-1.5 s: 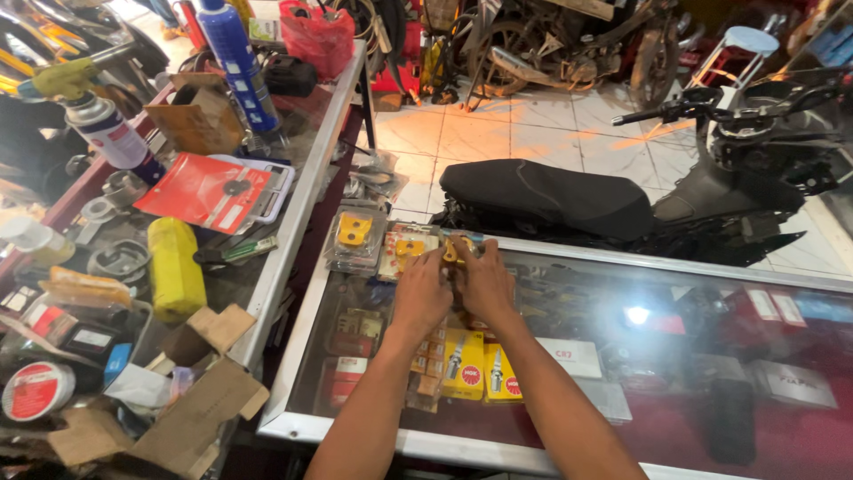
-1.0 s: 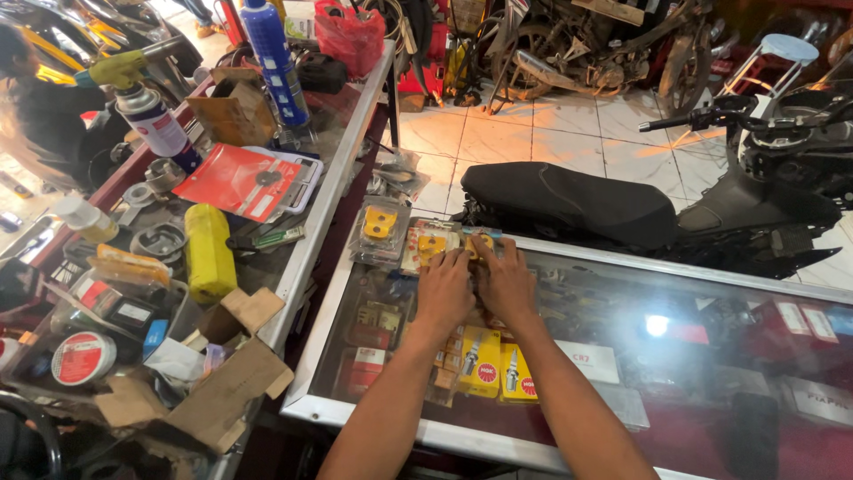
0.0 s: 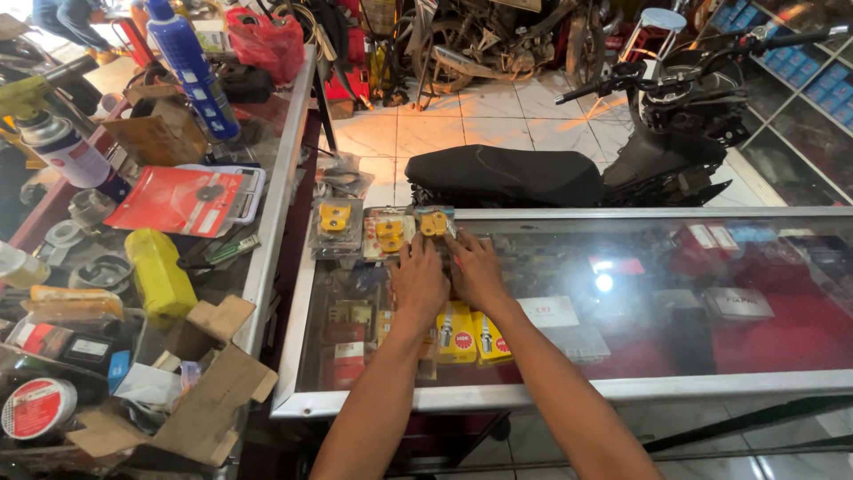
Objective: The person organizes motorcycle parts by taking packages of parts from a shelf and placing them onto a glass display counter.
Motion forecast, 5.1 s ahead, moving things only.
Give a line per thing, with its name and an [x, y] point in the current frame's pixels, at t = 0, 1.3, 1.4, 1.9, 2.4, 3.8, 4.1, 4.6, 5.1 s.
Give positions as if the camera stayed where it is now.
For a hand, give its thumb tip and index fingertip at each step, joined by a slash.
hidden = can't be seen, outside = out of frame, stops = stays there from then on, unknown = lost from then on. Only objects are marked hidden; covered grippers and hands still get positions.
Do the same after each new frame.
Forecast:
left hand: [439, 275]/[428, 241] outside outside unknown
right hand: [456, 262]/[448, 233] outside outside unknown

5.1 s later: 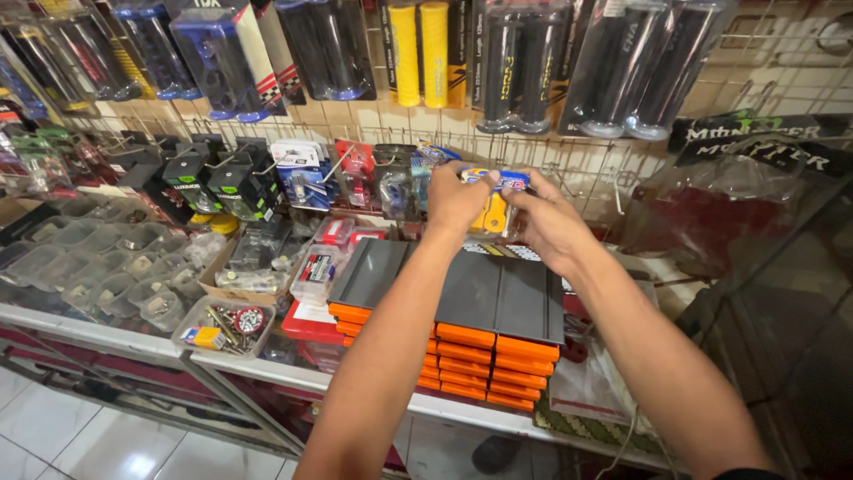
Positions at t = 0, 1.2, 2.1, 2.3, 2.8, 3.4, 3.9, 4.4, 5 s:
SPEED packet of yellow parts: [493, 203] [488, 210] [443, 282] [373, 336] outside outside hidden hidden hidden
left hand: [494, 176]/[477, 172] [486, 180]/[492, 185] [443, 295]/[438, 277] [381, 348]/[372, 328] outside outside unknown
right hand: [509, 192]/[505, 182] [506, 196]/[505, 184] [457, 295]/[459, 255] [391, 347]/[386, 308] outside outside unknown

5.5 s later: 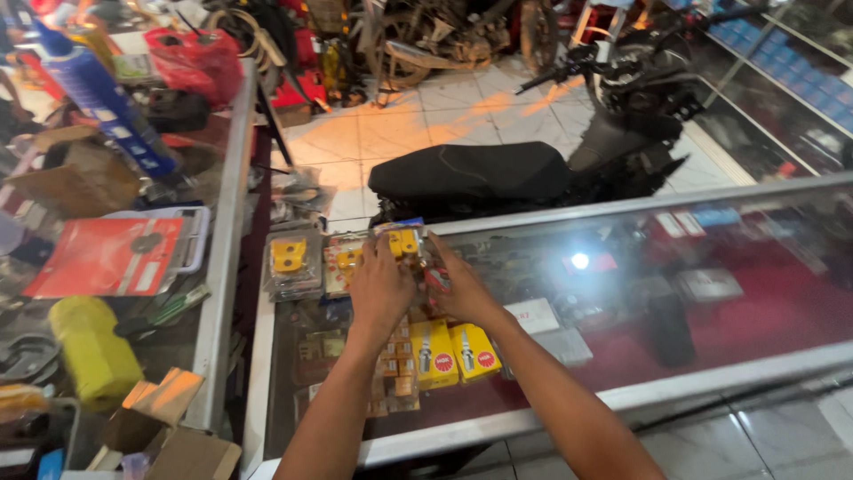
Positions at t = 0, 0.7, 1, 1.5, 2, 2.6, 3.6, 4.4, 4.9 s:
SPEED packet of yellow parts: [404, 243] [467, 234] stops
left hand: [406, 262]/[387, 235] [561, 351]/[565, 296] [653, 426]/[673, 368] outside unknown
right hand: [427, 287]/[432, 229] [584, 368]/[609, 320] [682, 444]/[735, 402] outside unknown

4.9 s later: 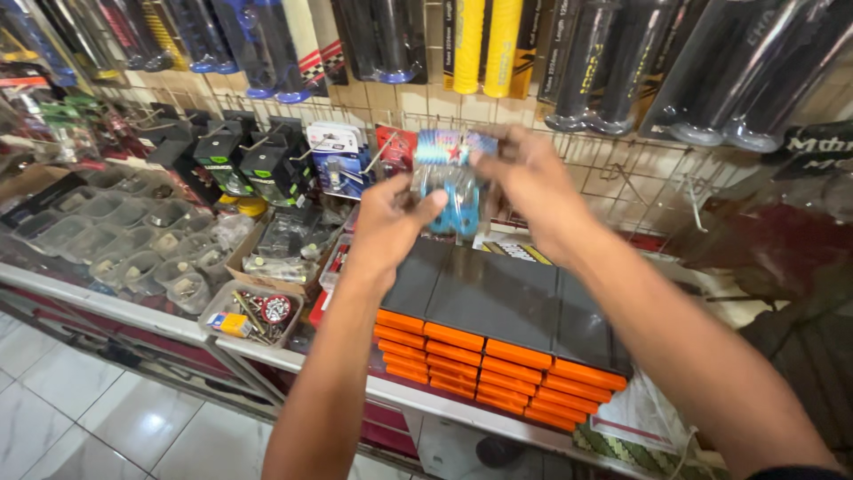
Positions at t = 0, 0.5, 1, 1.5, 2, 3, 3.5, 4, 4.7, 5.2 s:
red-star packet of blue parts: [450, 185] [439, 297] [321, 431] outside outside hidden hidden hidden hidden hidden
left hand: [445, 199]/[444, 181] [438, 321]/[435, 299] [346, 448]/[325, 429] outside outside unknown
right hand: [471, 161]/[471, 143] [468, 333]/[467, 297] [366, 435]/[364, 392] outside outside unknown

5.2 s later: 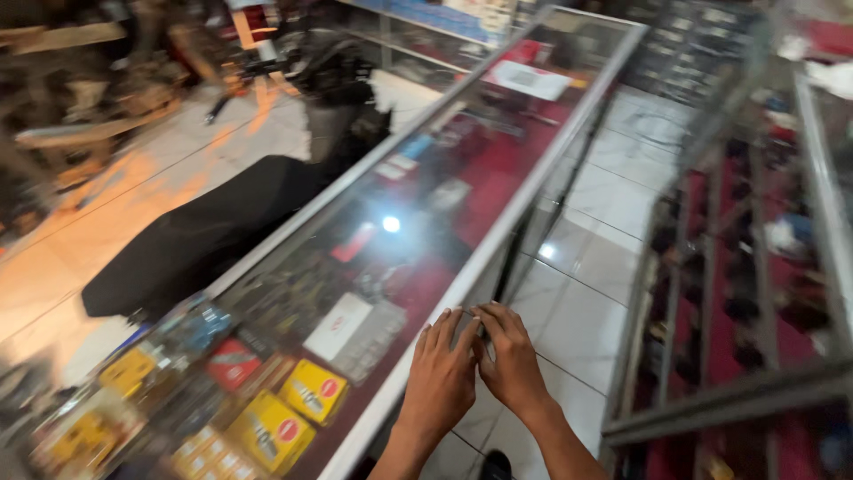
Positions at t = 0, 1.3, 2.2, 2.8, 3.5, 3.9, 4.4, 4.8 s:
left hand: [469, 360]/[472, 317] outside unknown
right hand: [476, 339]/[473, 309] outside unknown

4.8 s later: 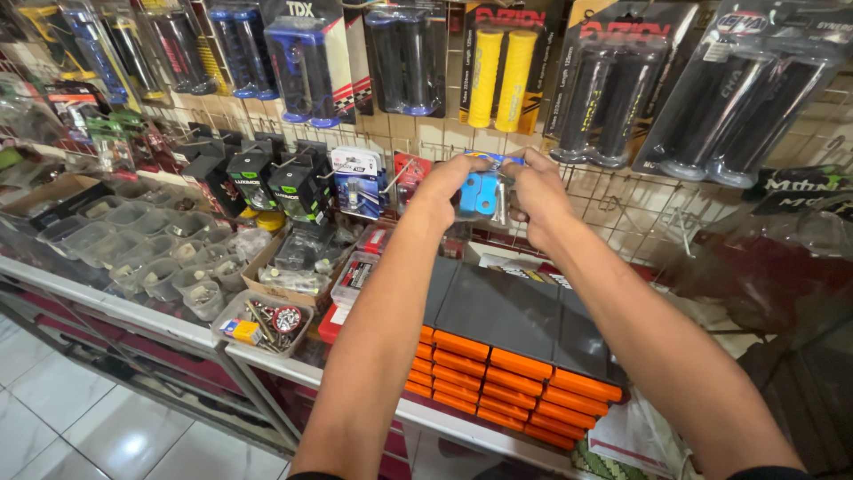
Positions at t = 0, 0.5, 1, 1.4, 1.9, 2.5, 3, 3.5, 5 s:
SPEED packet of blue parts: [484, 189] [489, 192] [499, 239] [472, 296] [342, 452] outside outside hidden hidden
left hand: [485, 162]/[490, 165] [485, 162]/[491, 168] [494, 245]/[491, 234] [472, 315]/[465, 306] [348, 471]/[340, 458] outside outside unknown
right hand: [508, 165]/[502, 165] [510, 163]/[503, 162] [515, 206]/[514, 210] [485, 322]/[490, 308] [365, 471]/[352, 438] outside outside unknown

